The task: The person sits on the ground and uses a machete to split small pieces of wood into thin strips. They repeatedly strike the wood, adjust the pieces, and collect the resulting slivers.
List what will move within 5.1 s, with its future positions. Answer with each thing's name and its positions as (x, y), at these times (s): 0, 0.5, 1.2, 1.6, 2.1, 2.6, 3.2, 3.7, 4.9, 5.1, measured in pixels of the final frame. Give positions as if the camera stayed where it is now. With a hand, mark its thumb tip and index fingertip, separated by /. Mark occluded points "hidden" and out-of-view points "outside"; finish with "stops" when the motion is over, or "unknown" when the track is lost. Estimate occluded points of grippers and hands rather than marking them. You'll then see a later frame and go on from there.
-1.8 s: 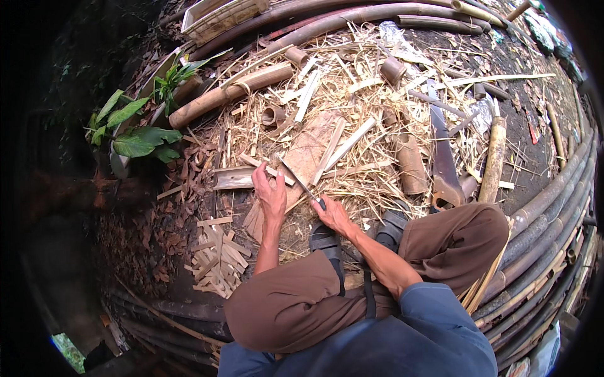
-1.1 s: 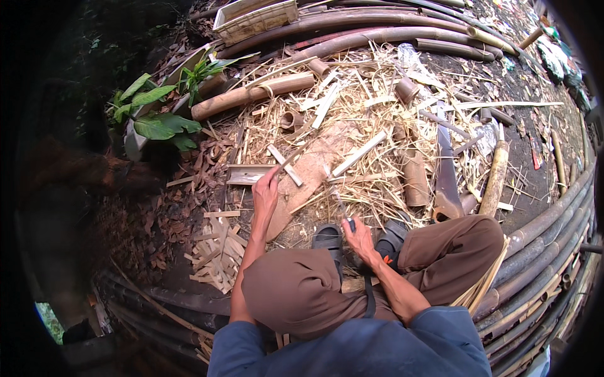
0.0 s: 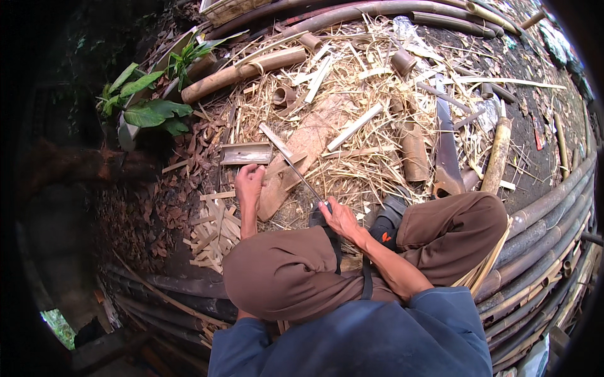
machete with black handle: (305, 181) (293, 176) (314, 168) (315, 172) (317, 156) (330, 135) (311, 130) (322, 138) (340, 181) (334, 180)
flat bamboo strip: (284, 166) (284, 164) (286, 160) (282, 157) (269, 171) (281, 183) (306, 189) (258, 199) hidden hidden
flat bamboo strip: (276, 141) (276, 141) (276, 141) (276, 141) (276, 141) (276, 141) (276, 141) (276, 141) (262, 147) (250, 153)
left hand: (263, 167)/(261, 170) (256, 165)/(265, 168) (263, 159)/(274, 166) (261, 153)/(266, 151) (274, 162)/(272, 159) (286, 207)/(293, 198) (299, 192)/(301, 196) (266, 208)/(264, 207) (277, 149)/(261, 146) (248, 144)/(249, 140)
right hand: (321, 206)/(331, 207) (312, 199)/(321, 198) (327, 192)/(334, 193) (328, 194)/(336, 196) (336, 190)/(343, 183) (340, 158)/(346, 159) (311, 150)/(308, 163) (328, 162)/(334, 175) (347, 209)/(353, 213) (342, 210)/(351, 208)

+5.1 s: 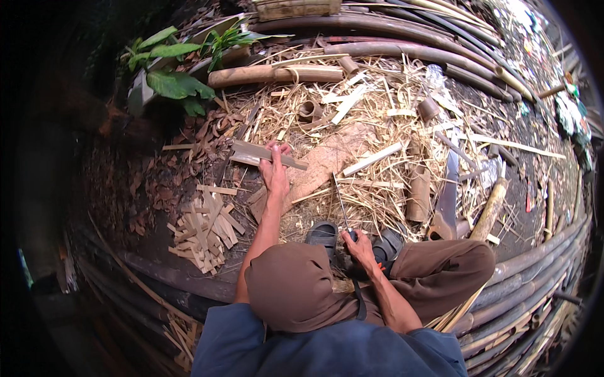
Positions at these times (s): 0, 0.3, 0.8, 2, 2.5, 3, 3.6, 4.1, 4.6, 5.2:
machete with black handle: (342, 204) (343, 204) (306, 190) (335, 164) (332, 162) (330, 163) (326, 155) (323, 149) (326, 138) (323, 152)
flat bamboo strip: (271, 156) (297, 169) (295, 177) (317, 171) (332, 179) (333, 180) (333, 176) (331, 173) (332, 167) (328, 176)
left hand: (274, 147)/(275, 142) (275, 161)/(281, 157) (268, 175)/(279, 177) (322, 169)/(318, 167) (334, 182)/(329, 171) (334, 181)/(330, 170) (335, 180)/(332, 174) (333, 179)/(330, 172) (334, 178)/(329, 157) (314, 195)/(311, 184)
right hand: (343, 233)/(350, 233) (347, 232)/(354, 234) (320, 217)/(326, 221) (342, 207)/(347, 182) (343, 186)/(337, 201) (342, 186)/(336, 201) (338, 189)/(336, 177) (336, 190)/(334, 177) (339, 183)/(337, 168) (338, 186)/(344, 175)

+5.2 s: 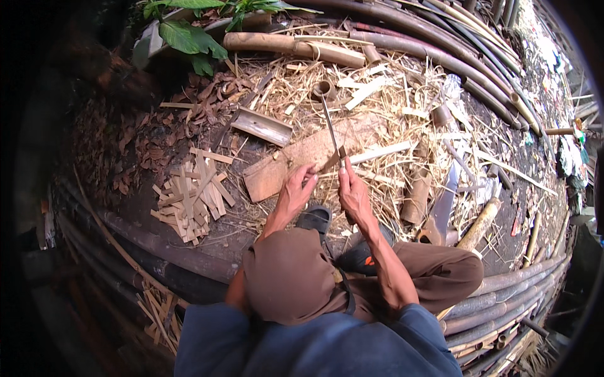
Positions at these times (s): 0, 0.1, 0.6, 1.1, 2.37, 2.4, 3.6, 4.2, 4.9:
machete with black handle: (332, 134) (333, 126) (336, 148) (320, 156) (399, 168) (393, 166) (319, 170) (332, 166) (337, 165)
flat bamboo strip: (332, 160) (337, 152) (355, 160) (346, 177) (293, 162) (293, 162) (306, 138) (325, 149) (341, 139)
left hand: (315, 177)/(313, 165) (314, 174)/(312, 162) (365, 167)/(368, 156) (346, 183)/(356, 180) (277, 152)/(278, 150) (281, 150)/(281, 151) (308, 129)/(305, 123) (341, 129)/(336, 125) (347, 132)/(341, 130)
right hand: (343, 173)/(349, 161) (346, 171)/(352, 157) (347, 184)/(351, 171) (342, 189)/(347, 178) (409, 186)/(410, 171) (398, 184)/(401, 167) (325, 192)/(325, 190) (337, 193)/(338, 187) (345, 191)/(350, 188)

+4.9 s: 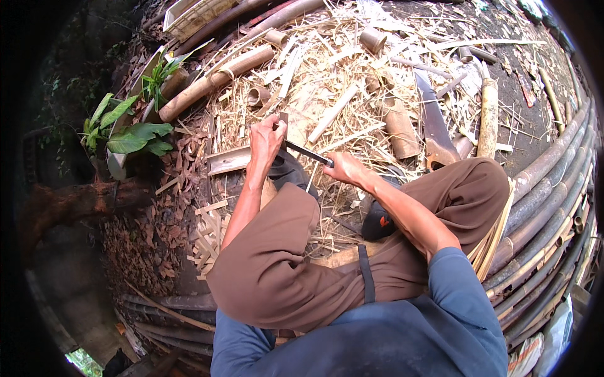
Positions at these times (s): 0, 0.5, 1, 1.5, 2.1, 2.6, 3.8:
machete with black handle: (305, 152) (303, 154) (300, 157) (301, 159) (300, 166) (300, 170) (294, 177)
flat bamboo strip: (283, 130) (285, 130) (281, 133) (283, 133) (276, 151) (272, 156) (263, 177)
left hand: (282, 122)/(278, 123) (276, 133)/(274, 137) (271, 136)/(269, 141) (274, 140)/(270, 145) (283, 133)/(280, 130) (274, 136)/(274, 141) (238, 182)/(257, 182)
right hand: (325, 170)/(331, 163) (326, 173)/(332, 165) (322, 177)/(324, 169) (328, 181)/(335, 177) (322, 186)/(323, 180) (326, 188)/(326, 178) (307, 195)/(315, 193)

